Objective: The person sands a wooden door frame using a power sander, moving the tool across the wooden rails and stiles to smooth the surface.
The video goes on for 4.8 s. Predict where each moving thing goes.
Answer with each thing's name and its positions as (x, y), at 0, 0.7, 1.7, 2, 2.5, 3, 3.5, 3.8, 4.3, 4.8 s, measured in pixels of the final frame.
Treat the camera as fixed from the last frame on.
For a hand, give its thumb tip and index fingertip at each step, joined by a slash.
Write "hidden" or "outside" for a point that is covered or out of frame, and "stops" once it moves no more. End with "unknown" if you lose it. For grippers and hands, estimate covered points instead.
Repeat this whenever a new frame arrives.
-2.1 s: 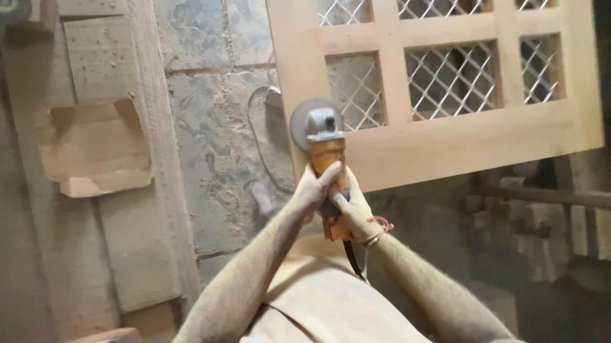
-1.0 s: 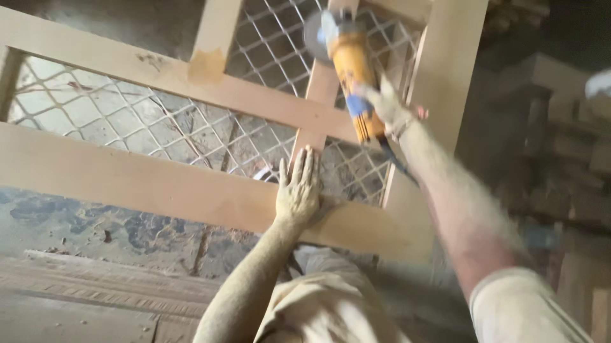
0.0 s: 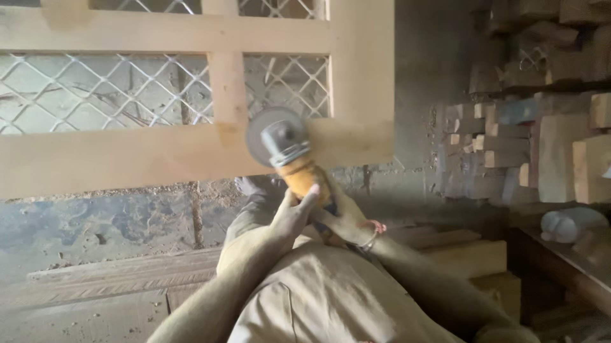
orange angle grinder with sanding disc: (300, 176) (353, 188) (101, 66) outside (67, 69) (244, 84) (362, 87) (245, 91) outside outside
left hand: (317, 189)/(319, 186) (293, 223)/(271, 185) (88, 63)/(111, 63) outside (66, 67)/(89, 62) (245, 78)/(247, 79) (370, 88)/(349, 92) (239, 75)/(241, 78) outside outside
right hand: (312, 212)/(322, 170) (358, 217)/(360, 190) (120, 111)/(130, 64) outside (67, 108)/(93, 56) (245, 120)/(266, 90) (350, 124)/(371, 107) (255, 143)/(267, 116) outside outside

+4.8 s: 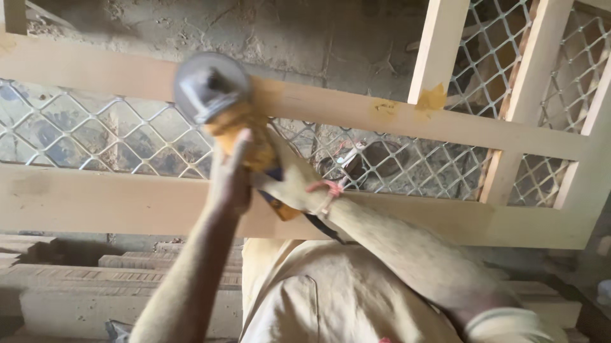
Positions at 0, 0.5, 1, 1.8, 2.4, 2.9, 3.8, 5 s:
orange angle grinder with sanding disc: (236, 131) (342, 150) (457, 172) (440, 178) (484, 179) (374, 157) (425, 167) (452, 143)
left hand: (243, 134)/(241, 120) (358, 154)/(351, 138) (481, 178)/(458, 163) (467, 183)/(446, 160) (515, 187)/(478, 175) (392, 164)/(377, 148) (451, 174)/(437, 158) (474, 155)/(454, 145)
right hand: (251, 181)/(265, 124) (353, 195)/(363, 150) (453, 206)/(457, 180) (440, 211)/(444, 181) (466, 212)/(480, 194) (375, 199)/(391, 161) (426, 203)/(436, 174) (463, 181)/(473, 144)

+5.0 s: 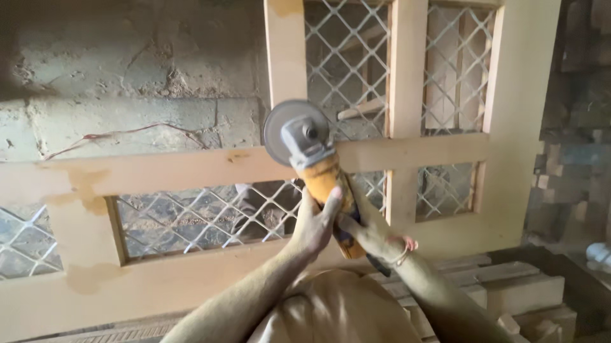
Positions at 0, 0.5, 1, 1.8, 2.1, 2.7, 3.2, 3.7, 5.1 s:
orange angle grinder with sanding disc: (321, 178) (310, 5) (319, 133) (413, 195) (340, 201) (179, 209) (417, 203) (391, 206) outside
left hand: (338, 192)/(329, 177) (328, 6)/(315, 12) (335, 138)/(320, 129) (431, 212)/(408, 191) (356, 206)/(346, 191) (186, 216)/(191, 195) (382, 214)/(373, 192) (325, 241)/(305, 187) outside
right hand: (338, 218)/(346, 174) (326, 51)/(330, 11) (331, 170)/(337, 128) (412, 231)/(418, 208) (349, 237)/(360, 201) (208, 251)/(212, 193) (418, 233)/(416, 214) (388, 242)/(387, 225) (66, 16)/outside

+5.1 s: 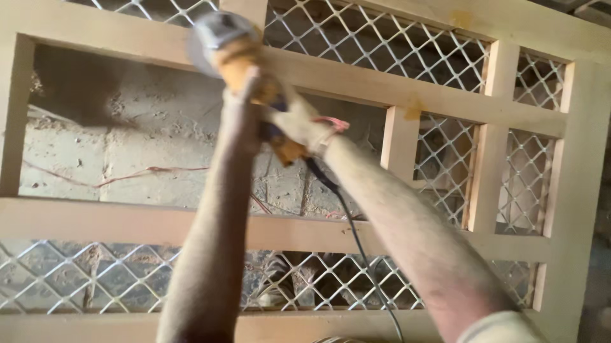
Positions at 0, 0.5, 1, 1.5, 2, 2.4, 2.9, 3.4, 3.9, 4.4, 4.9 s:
orange angle grinder with sanding disc: (243, 72) (334, 93) (448, 123) (543, 151) (478, 134) (348, 105) (219, 80) (440, 135) (432, 151) (426, 254) (470, 303)
left hand: (255, 71)/(262, 73) (348, 95)/(343, 92) (472, 132)/(446, 126) (575, 158)/(544, 153) (505, 140)/(487, 139) (365, 111)/(356, 107) (227, 75)/(245, 75) (465, 141)/(446, 134) (456, 159)/(430, 151) (452, 268)/(430, 247) (428, 311)/(418, 291)
right hand: (258, 112)/(267, 77) (346, 132)/(352, 96) (457, 161)/(463, 130) (545, 181)/(538, 169) (477, 167)/(481, 147) (347, 139)/(357, 109) (224, 119)/(238, 79) (447, 169)/(455, 138) (442, 189)/(449, 152) (439, 293)/(440, 252) (470, 337)/(481, 309)

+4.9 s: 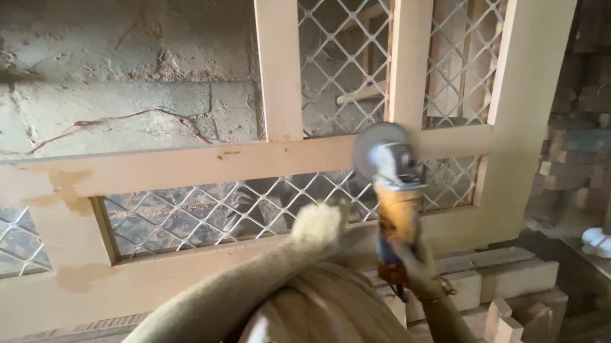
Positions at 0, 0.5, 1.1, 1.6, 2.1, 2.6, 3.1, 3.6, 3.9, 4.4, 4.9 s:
orange angle grinder with sanding disc: (399, 208) (398, 203) (167, 223) (345, 208) (314, 167) (305, 6) (315, 213) (415, 200) (369, 198) (140, 233) outside
left hand: (345, 225)/(340, 206) (325, 231)/(303, 186) (182, 234)/(187, 211) (357, 228)/(345, 204) (329, 175)/(319, 153) outside/(310, 14) (329, 222)/(322, 200) (431, 214)/(421, 201) (389, 206)/(375, 186) (146, 241)/(154, 215) outside
right hand: (396, 242)/(411, 212) (392, 235)/(400, 211) (192, 269)/(200, 207) (348, 246)/(358, 218) (323, 209)/(329, 168) (312, 55)/(328, 12) (322, 247)/(330, 207) (407, 234)/(413, 212) (362, 233)/(379, 205) (143, 279)/(167, 227) outside

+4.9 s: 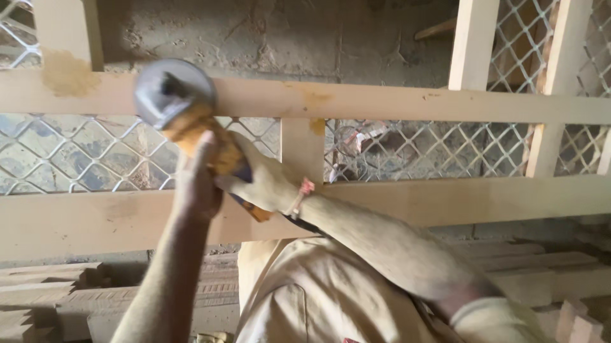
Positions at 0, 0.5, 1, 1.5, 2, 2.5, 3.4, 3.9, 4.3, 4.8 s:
orange angle grinder with sanding disc: (200, 140) (349, 146) (465, 145) (561, 149) (592, 150) (437, 142) (343, 220) (331, 158) (322, 225) (397, 243)
left hand: (209, 138)/(211, 124) (366, 145)/(357, 129) (490, 147)/(471, 134) (568, 161)/(537, 148) (462, 141)/(479, 85) (454, 163)/(430, 162) (360, 232)/(349, 211) (345, 167)/(339, 151) (338, 231)/(326, 208) (415, 257)/(397, 229)
right hand: (217, 183)/(230, 132) (359, 181)/(363, 143) (470, 177)/(470, 152) (557, 177)/(552, 159) (586, 171)/(581, 161) (432, 172)/(436, 152) (356, 257)/(364, 218) (344, 196)/(349, 161) (334, 259)/(337, 216) (401, 276)/(405, 242)

